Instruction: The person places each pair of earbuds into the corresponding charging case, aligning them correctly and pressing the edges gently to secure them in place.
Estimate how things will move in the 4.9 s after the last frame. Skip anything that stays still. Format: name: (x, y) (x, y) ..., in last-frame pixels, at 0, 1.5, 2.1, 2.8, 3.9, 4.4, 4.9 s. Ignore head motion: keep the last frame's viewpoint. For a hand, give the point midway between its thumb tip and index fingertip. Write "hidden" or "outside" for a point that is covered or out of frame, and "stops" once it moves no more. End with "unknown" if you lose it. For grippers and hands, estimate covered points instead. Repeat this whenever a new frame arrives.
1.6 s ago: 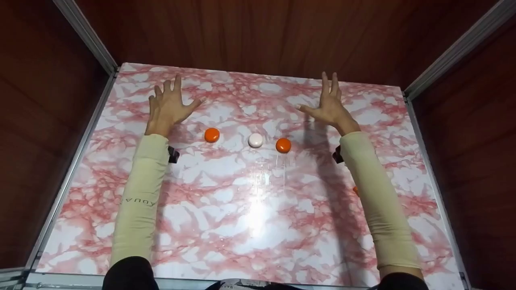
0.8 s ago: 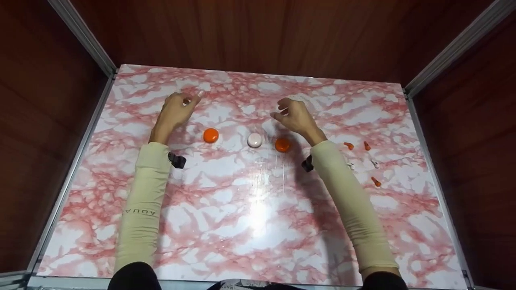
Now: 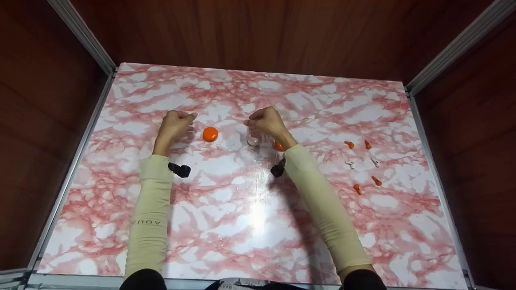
orange charging case: (210, 134) (210, 134) (210, 134) (215, 122) (259, 122) (266, 125) (266, 126)
left hand: (199, 114) (208, 127) (209, 129) (214, 118) (261, 117) (272, 124) (273, 126)
right hand: (250, 119) (221, 132) (220, 131) (224, 121) (269, 121) (277, 125) (277, 126)

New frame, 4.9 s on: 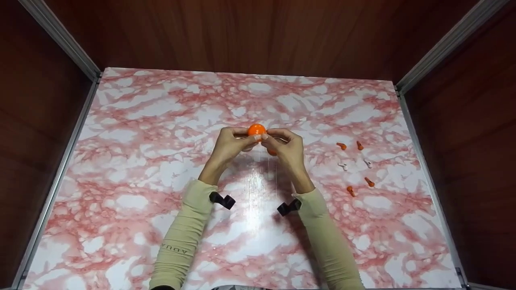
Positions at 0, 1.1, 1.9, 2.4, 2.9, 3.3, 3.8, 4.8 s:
right hand: (268, 131) (266, 128) (267, 123) (267, 123) (268, 123) (267, 122) (276, 116) (315, 117)

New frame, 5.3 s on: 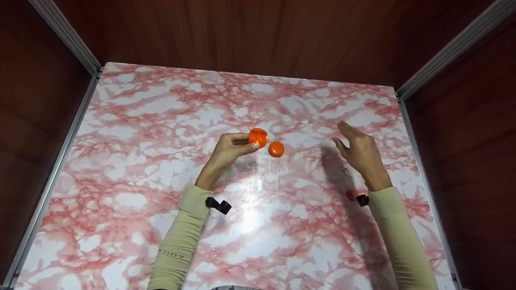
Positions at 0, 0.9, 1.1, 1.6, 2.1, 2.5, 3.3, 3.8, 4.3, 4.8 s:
orange earbud: hidden hidden hidden hidden hidden hidden hidden hidden (317, 140) (303, 141)
right hand: (338, 128) (345, 147) (347, 150) (347, 152) (346, 153) (344, 153) (349, 149) (337, 143) (321, 138) (306, 139)

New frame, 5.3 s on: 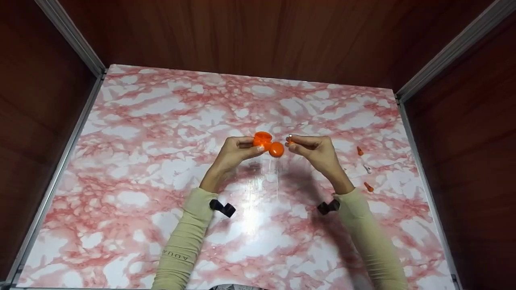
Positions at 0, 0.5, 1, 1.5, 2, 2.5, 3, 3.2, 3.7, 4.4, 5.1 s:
orange earbud: (289, 140) (285, 141) (284, 140) (278, 139) (274, 140) (270, 143) (272, 143) (272, 143) hidden hidden hidden
right hand: (294, 139) (289, 139) (286, 138) (283, 136) (282, 137) (278, 146) (278, 146) (283, 142) (303, 135) (341, 135) (358, 141)

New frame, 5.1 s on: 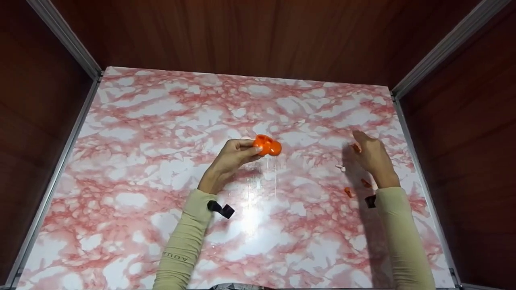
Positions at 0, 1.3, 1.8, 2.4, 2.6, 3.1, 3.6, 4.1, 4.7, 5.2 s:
orange earbud: (356, 148) (354, 148) hidden hidden hidden hidden hidden hidden hidden (342, 141)
right hand: (355, 137) (357, 148) (359, 149) (358, 150) (359, 148) (358, 151) (357, 148) (359, 149) (360, 149) (346, 139)

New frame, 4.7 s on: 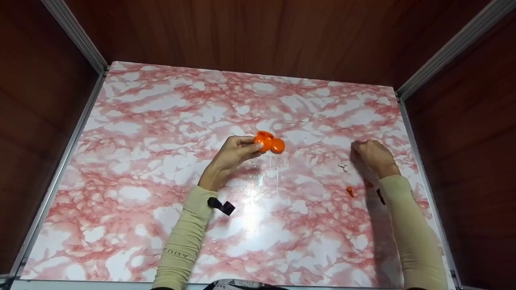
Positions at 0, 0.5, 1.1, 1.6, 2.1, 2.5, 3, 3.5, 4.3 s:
orange charging case: (264, 141) (263, 141) (265, 142) (268, 143) (271, 141) stops
orange earbud: hidden (346, 140) (323, 131) (308, 131) (299, 131) (286, 132) (280, 135) (278, 137) hidden
left hand: (267, 140) (268, 141) (269, 142) (273, 144) (277, 142) (280, 140) (284, 142) (284, 143) (281, 140)
right hand: (364, 149) (349, 138) (326, 128) (311, 128) (300, 129) (289, 130) (280, 132) stops

